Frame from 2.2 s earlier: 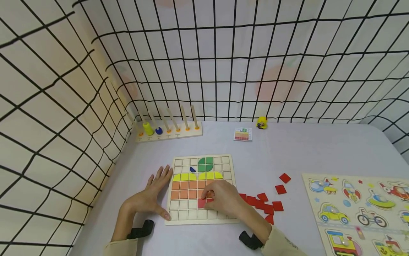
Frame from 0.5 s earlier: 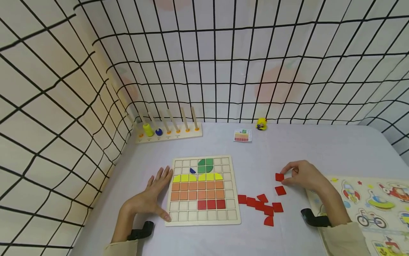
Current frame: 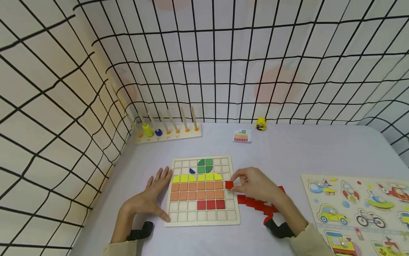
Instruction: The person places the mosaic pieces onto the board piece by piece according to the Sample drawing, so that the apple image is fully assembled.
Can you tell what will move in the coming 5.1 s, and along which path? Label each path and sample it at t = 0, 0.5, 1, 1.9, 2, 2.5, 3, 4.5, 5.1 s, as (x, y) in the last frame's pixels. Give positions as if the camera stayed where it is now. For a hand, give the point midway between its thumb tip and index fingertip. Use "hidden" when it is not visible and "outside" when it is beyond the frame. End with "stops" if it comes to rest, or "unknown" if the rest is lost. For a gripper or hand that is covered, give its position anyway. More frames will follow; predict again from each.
red square tile: (229, 185) (192, 204) stops
red square tile: (242, 199) (242, 199) (242, 199) (243, 192) (244, 190) (245, 191) (245, 192) (183, 205) (183, 206)
right hand: (233, 186) (197, 206) (197, 205) (245, 194) (246, 192) (249, 193) (250, 194) (187, 205) (217, 188)

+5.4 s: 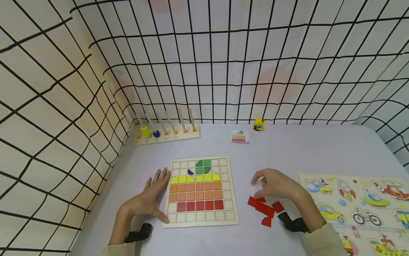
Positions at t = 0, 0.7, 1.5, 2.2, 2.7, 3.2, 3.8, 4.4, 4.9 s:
red square tile: (252, 202) (245, 191) (216, 189) (172, 208) stops
red square tile: (277, 190) (277, 190) (277, 190) (277, 190) (277, 190) (276, 189) (275, 187) (264, 180) (257, 180)
right hand: (253, 192) (248, 191) (220, 190) (177, 208) (175, 207) (239, 180) (277, 188) (268, 182) (264, 185)

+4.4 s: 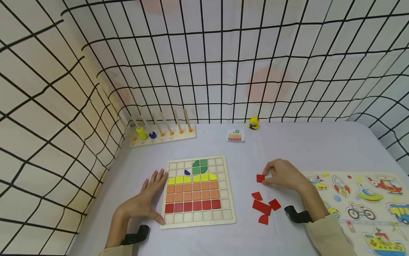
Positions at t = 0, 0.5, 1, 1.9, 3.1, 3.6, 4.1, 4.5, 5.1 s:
red quarter-circle tile: (257, 196) (257, 196) (257, 196) (247, 190) (220, 206) (216, 214) stops
right hand: (265, 180) (260, 183) (259, 195) (250, 188) (222, 207) (218, 214) (216, 214) (216, 215) (218, 217)

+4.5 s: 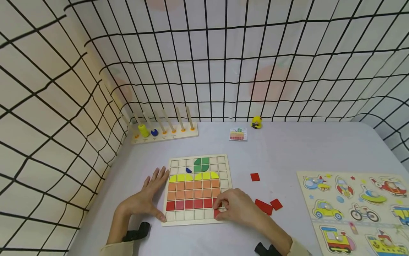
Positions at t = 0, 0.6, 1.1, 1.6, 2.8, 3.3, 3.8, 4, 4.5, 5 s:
red square tile: (255, 177) (255, 177) (255, 177) (255, 177) (255, 177) (255, 177) (227, 191) (212, 208) (208, 212) (208, 214)
right hand: (218, 214) (220, 215) (221, 220) (220, 221) (217, 211) (255, 175) (232, 191) (217, 208) (212, 214) (210, 213)

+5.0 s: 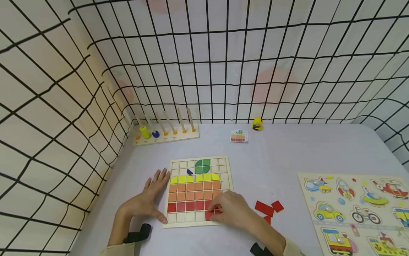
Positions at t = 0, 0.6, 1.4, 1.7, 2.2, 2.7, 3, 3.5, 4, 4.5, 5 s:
red square tile: (260, 206) (260, 206) (256, 205) (253, 195) (247, 193) (206, 209) (202, 215) stops
right hand: (212, 215) (240, 196) (256, 204) (254, 195) (249, 193) (212, 210) (206, 217) (205, 216) (206, 214) (259, 195) (277, 201)

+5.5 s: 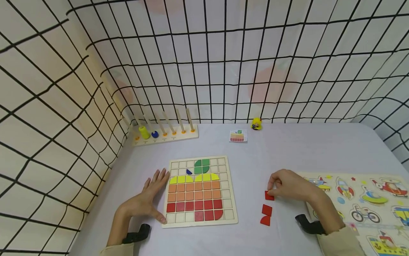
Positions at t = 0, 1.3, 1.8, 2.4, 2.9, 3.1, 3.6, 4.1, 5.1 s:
red square tile: (270, 196) (194, 213) (189, 216) stops
red square tile: (267, 210) (267, 210) (267, 210) (267, 210) (267, 210) (267, 210) (263, 209) (259, 199) (188, 212)
right hand: (271, 193) (201, 213) (194, 217) (193, 217) (250, 203) (268, 207) (265, 208) (262, 198) (194, 211)

